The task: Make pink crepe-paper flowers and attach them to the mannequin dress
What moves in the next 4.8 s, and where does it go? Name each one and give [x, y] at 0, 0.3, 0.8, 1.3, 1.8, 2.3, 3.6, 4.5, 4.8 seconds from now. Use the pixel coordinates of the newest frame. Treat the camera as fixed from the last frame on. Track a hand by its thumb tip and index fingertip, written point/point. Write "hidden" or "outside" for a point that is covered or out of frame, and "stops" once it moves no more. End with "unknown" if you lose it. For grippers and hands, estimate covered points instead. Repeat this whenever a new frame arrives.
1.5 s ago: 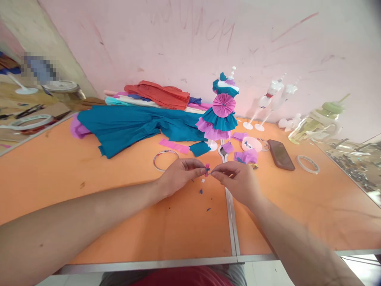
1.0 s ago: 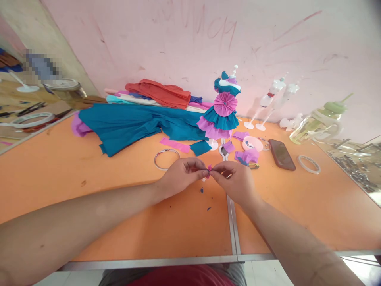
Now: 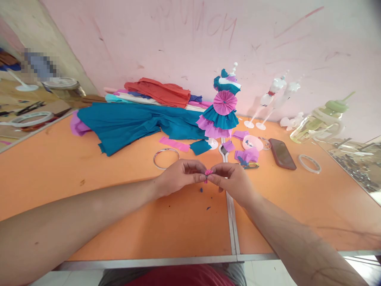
small pink crepe-paper flower: [208, 175] [208, 178] [204, 183] [207, 180] [205, 178] [208, 176] [206, 177] [206, 177] [208, 174]
left hand: [208, 176]/[207, 177] [210, 181]/[207, 181] [205, 185]/[206, 186] [207, 182]/[206, 182] [204, 179]/[205, 177] [207, 175]/[210, 178] [207, 178]/[207, 179] [206, 173]/[206, 176] [209, 180]/[209, 172]
right hand: [206, 176]/[206, 175] [205, 181]/[207, 179] [203, 186]/[206, 183] [209, 182]/[205, 169] [209, 177]/[203, 167] [213, 175]/[213, 173] [209, 179]/[209, 178] [211, 178]/[211, 177] [212, 173]/[213, 172]

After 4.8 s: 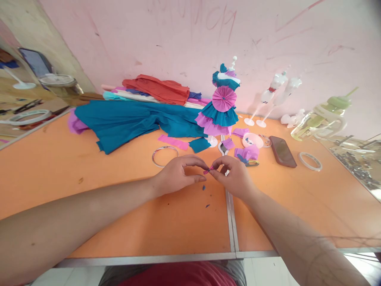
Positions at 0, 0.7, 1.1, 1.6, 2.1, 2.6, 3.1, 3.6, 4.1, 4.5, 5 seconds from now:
small pink crepe-paper flower: [207, 172] [206, 168] [204, 168] [206, 164] [204, 164] [206, 171] [207, 174] [207, 167] [205, 169] [205, 172] [205, 166]
left hand: [208, 178]/[208, 170] [202, 170]/[204, 157] [204, 171]/[204, 156] [205, 164]/[206, 163] [205, 166]/[205, 166] [208, 171]/[207, 173] [209, 175]/[208, 176] [208, 169]/[207, 169] [208, 171]/[208, 171] [208, 172]/[206, 174] [205, 167]/[206, 166]
right hand: [211, 170]/[212, 169] [214, 174]/[207, 164] [208, 171]/[210, 170] [207, 166]/[208, 166] [206, 167]/[208, 168] [211, 171]/[211, 174] [208, 170]/[210, 172] [209, 165]/[212, 169] [211, 170]/[207, 168] [210, 173]/[208, 172] [212, 171]/[205, 167]

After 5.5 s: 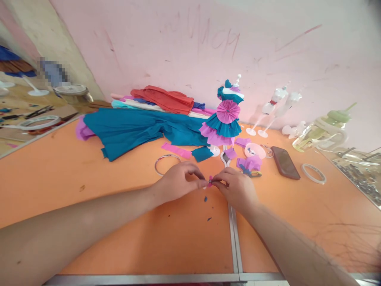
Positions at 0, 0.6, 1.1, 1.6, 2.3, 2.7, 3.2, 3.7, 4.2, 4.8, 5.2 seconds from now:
left hand: [209, 183]/[205, 180] [209, 177]/[207, 172] [210, 179]/[208, 180] [209, 178]/[208, 177] [210, 181]/[208, 184] [211, 182]/[206, 184] [210, 183]/[208, 184] [209, 188]/[207, 186] stops

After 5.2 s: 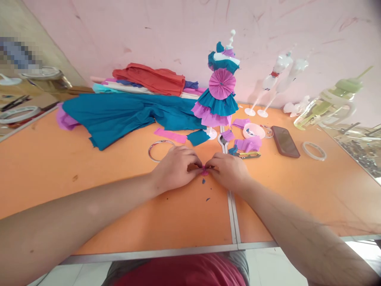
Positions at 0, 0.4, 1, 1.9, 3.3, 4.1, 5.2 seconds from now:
left hand: [205, 169]/[203, 168] [205, 172]/[204, 169] [204, 169]/[201, 169] [200, 161]/[204, 155] [205, 162]/[202, 163] stops
right hand: [210, 167]/[206, 169] [210, 169]/[208, 169] [212, 165]/[205, 167] [211, 162]/[208, 164] [204, 164]/[207, 165] [208, 160]/[209, 158] [209, 164]/[205, 166]

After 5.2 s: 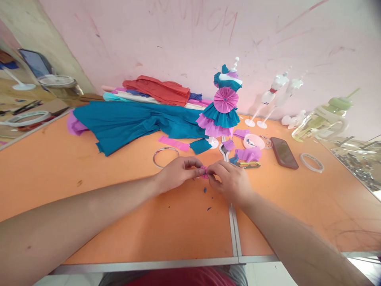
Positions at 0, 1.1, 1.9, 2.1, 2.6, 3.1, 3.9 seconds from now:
left hand: [207, 170]/[205, 173] [206, 168]/[205, 171] [207, 175]/[205, 175] [209, 173]/[207, 165] [207, 172]/[205, 170] [207, 177]/[206, 176] [207, 169]/[205, 172]

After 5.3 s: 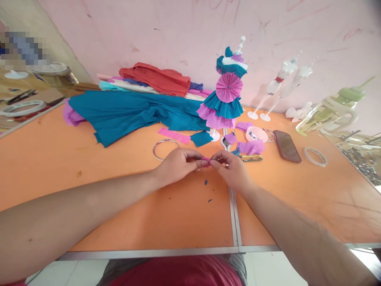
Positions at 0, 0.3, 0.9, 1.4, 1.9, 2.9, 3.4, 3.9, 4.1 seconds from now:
small pink crepe-paper flower: [208, 163] [206, 163] [206, 169] [206, 165] [208, 155] [205, 156] [204, 159] [208, 165] [212, 170]
yellow-handled thread snips: [250, 158] [250, 158] [250, 158] [250, 158] [250, 158] [247, 159] [245, 162] [239, 174] [240, 172]
left hand: [210, 163]/[208, 164] [209, 163]/[208, 165] [208, 167]/[208, 168] [210, 169]/[208, 166] [212, 160]/[212, 160] [206, 156]/[206, 152] [204, 158]/[202, 160] [201, 165]/[206, 172] [200, 170]/[211, 174]
right hand: [211, 160]/[212, 163] [210, 166]/[206, 163] [210, 167]/[208, 166] [214, 162]/[210, 162] [213, 157]/[213, 158] [253, 159]/[248, 155] [245, 166]/[249, 164] [211, 165]/[213, 169] [213, 164]/[219, 168]

